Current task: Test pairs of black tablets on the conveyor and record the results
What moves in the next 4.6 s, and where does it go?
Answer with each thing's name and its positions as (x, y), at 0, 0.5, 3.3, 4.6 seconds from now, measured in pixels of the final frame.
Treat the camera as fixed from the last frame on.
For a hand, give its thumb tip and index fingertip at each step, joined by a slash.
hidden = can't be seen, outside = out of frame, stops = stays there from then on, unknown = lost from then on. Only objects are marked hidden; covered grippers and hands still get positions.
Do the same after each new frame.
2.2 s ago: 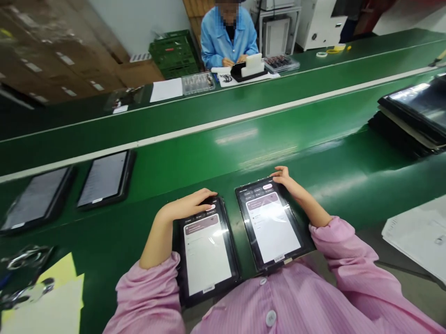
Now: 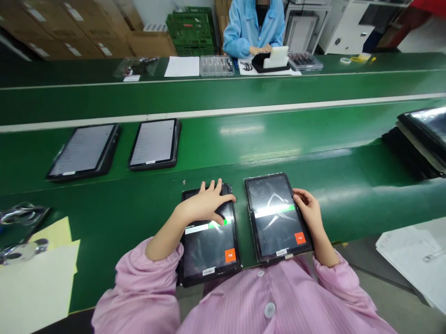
left hand: (223, 223)/(233, 200) (229, 199)/(232, 200) unknown
right hand: (293, 196)/(291, 192) (293, 195)/(291, 188) (359, 199)/(340, 198) (281, 246)/(271, 235)

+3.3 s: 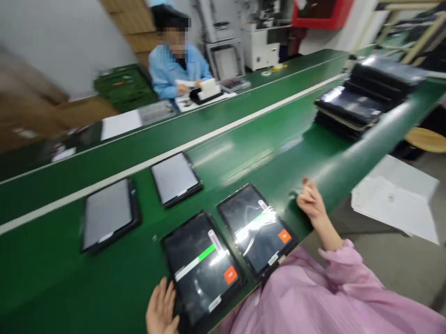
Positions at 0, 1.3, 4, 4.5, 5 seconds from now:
black tablet: (201, 268) (201, 268) (200, 281) (251, 225) (294, 177)
black tablet: (256, 229) (256, 229) (194, 272) (234, 218) (289, 171)
right hand: (312, 179)/(299, 185) (268, 255)/(257, 248) (228, 247)/(226, 235) (269, 239)/(264, 244) (310, 196)/(300, 183)

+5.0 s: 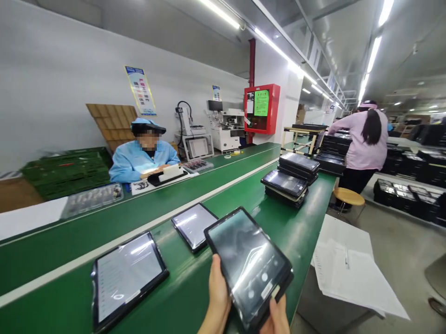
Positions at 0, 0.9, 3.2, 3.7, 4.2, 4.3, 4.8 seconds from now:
black tablet: (247, 261) hidden hidden hidden (267, 186) (267, 186) hidden
black tablet: (128, 276) (128, 276) hidden outside outside stops
black tablet: (196, 225) (196, 225) hidden (213, 255) outside stops
left hand: (220, 250)/(230, 251) (265, 246)/(262, 235) unknown

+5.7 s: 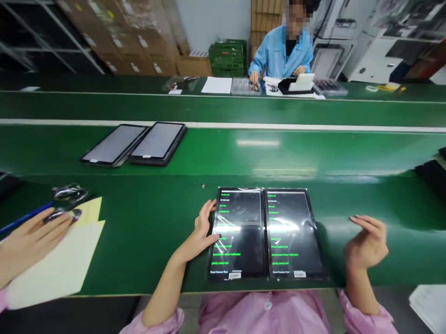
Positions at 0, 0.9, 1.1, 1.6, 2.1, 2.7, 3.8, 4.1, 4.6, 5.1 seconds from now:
left hand: (218, 229)/(208, 199) (219, 222)/(210, 200) (220, 220)/(210, 199) (253, 204)/(268, 190) (257, 214)/(269, 197) (252, 197)/(249, 196) (261, 188)/(261, 192) (265, 178)/(256, 191) (262, 197)/(261, 192) (250, 200)/(252, 189)
right hand: (371, 230)/(344, 217) (290, 244)/(281, 227) (312, 223)/(297, 205) (319, 190)/(297, 186) (313, 200)/(293, 194) (317, 192)/(299, 194) (329, 187)/(307, 185) (315, 184)/(303, 183) (309, 186)/(303, 195) (318, 181)/(304, 186)

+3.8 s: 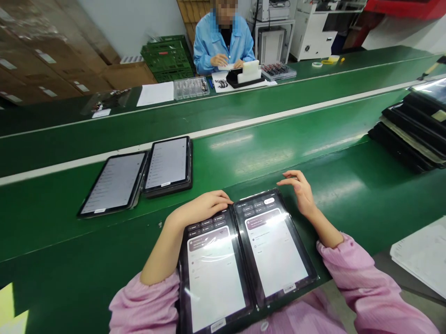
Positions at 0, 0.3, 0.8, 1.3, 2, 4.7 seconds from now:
black tablet: (274, 246) (274, 246) (274, 246) (274, 246) (274, 246) (274, 218)
left hand: (228, 205)/(233, 207) (229, 193)/(226, 209) (233, 214)/(234, 206) (225, 218)/(227, 202) (217, 233)/(227, 191) unknown
right hand: (296, 184)/(277, 185) (283, 182)/(274, 182) (280, 184)/(278, 194) (286, 179)/(275, 186) (273, 219)/(266, 185) (274, 197)/(272, 195)

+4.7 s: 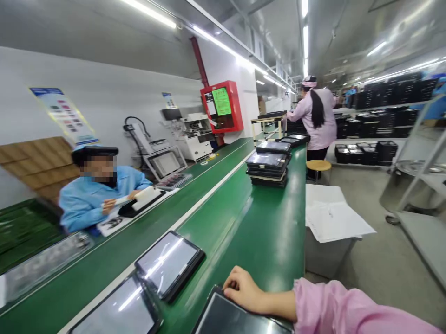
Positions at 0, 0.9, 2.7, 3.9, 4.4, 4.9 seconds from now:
black tablet: outside outside (265, 245) (270, 153) stops
black tablet: (240, 318) (252, 333) (260, 237) (267, 148) stops
black tablet: (118, 314) (118, 314) (118, 314) (118, 314) (194, 227) (198, 221)
black tablet: (168, 263) (168, 263) (168, 263) (168, 263) (213, 203) (218, 199)
right hand: (226, 292)/(222, 293) (239, 294)/(240, 288) (285, 240)/(282, 238) (280, 152)/(288, 146) (234, 193)/(236, 191) (232, 191)/(232, 196)

